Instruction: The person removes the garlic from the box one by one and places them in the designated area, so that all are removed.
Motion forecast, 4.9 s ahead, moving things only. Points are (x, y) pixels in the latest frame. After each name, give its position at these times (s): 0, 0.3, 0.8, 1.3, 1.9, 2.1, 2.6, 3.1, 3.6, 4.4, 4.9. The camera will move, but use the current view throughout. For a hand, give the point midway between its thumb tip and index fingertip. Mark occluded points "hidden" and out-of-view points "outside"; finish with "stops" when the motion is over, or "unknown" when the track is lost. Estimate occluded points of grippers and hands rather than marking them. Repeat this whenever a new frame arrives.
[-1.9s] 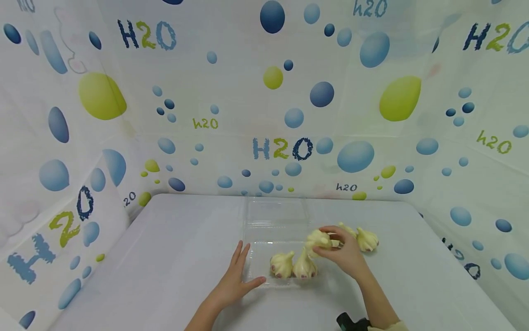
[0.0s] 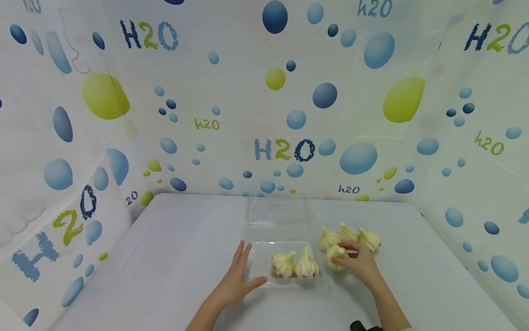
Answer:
right hand: (328, 251) (327, 254) (322, 258) (323, 259) (328, 252) (327, 247) (314, 242) (296, 245) (284, 247) (267, 251) (263, 260)

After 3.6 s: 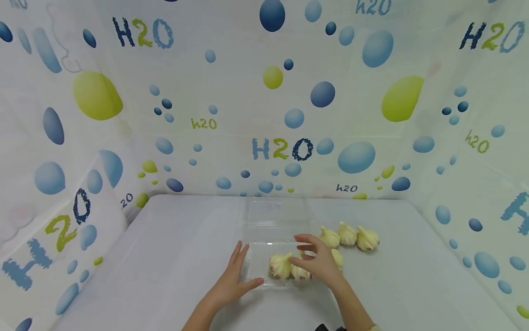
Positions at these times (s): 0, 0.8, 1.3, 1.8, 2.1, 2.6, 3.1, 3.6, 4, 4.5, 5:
white garlic bulb: (280, 267) (280, 267) (277, 269) (276, 268) (276, 268) (276, 261) (282, 255) (290, 252) (298, 249) (313, 246) (325, 245)
right hand: (284, 248) (267, 253) (262, 261) (262, 266) (261, 264) (261, 257) (267, 250) (275, 246) (284, 245) (298, 242) (312, 241)

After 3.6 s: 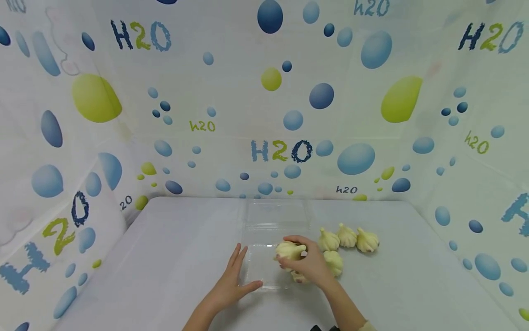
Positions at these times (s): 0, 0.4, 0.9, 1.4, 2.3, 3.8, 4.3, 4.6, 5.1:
white garlic bulb: (288, 254) (297, 251) (312, 249) (324, 247) (349, 245) (356, 256) (354, 260) stops
right hand: (274, 249) (283, 247) (297, 244) (311, 243) (335, 239) (344, 247) (342, 252) stops

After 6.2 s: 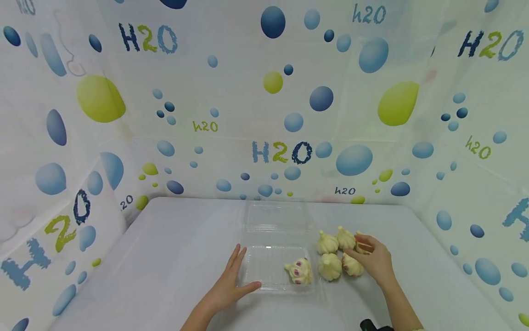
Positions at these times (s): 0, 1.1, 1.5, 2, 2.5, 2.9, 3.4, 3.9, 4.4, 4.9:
garlic bulb with purple spots: (299, 271) (299, 271) (299, 271) (299, 271) (299, 271) (299, 271) (291, 273) (291, 272) (293, 265) (299, 249)
right hand: (344, 242) (330, 241) (311, 241) (295, 243) (285, 254) (281, 262) (278, 271) (278, 274) (280, 265) (285, 248)

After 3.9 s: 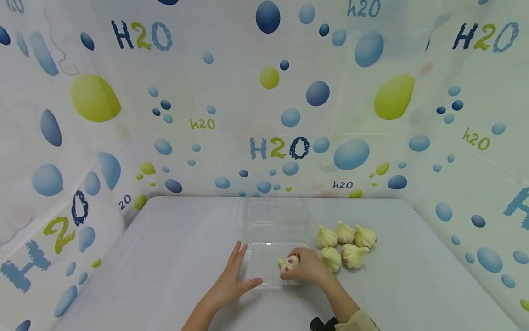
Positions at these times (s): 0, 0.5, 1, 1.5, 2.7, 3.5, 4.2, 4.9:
garlic bulb with purple spots: (291, 267) (293, 260) (298, 244) (305, 239) (330, 234) (349, 233) (365, 233) (381, 236)
right hand: (279, 269) (280, 261) (285, 244) (292, 238) (320, 230) (340, 229) (356, 228) (373, 231)

